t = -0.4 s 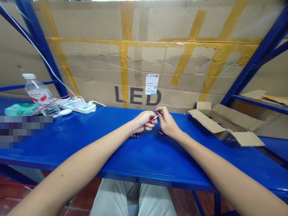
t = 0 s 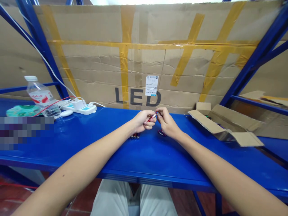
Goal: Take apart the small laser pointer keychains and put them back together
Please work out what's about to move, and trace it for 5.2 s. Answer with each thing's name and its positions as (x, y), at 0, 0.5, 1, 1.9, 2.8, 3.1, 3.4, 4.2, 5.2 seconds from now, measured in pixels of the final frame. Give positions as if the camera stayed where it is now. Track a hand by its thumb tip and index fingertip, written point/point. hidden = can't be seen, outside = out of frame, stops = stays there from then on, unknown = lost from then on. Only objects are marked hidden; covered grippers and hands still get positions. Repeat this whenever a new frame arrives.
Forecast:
red laser pointer keychain: (153, 117) (152, 115) (152, 117) (149, 122) (149, 122) (150, 121) stops
left hand: (156, 115)/(154, 116) (151, 114)/(152, 115) (156, 112)/(153, 117) (141, 99)/(154, 104) (141, 99)/(158, 107) (140, 99)/(156, 108) (137, 97)/(151, 103) (131, 94)/(148, 101) (128, 94)/(146, 101)
right hand: (158, 115)/(156, 112) (158, 118)/(157, 114) (154, 119)/(152, 119) (149, 123)/(144, 124) (148, 124)/(146, 126) (150, 123)/(147, 123) (150, 122)/(150, 127) (149, 122)/(151, 126) (151, 121)/(150, 124)

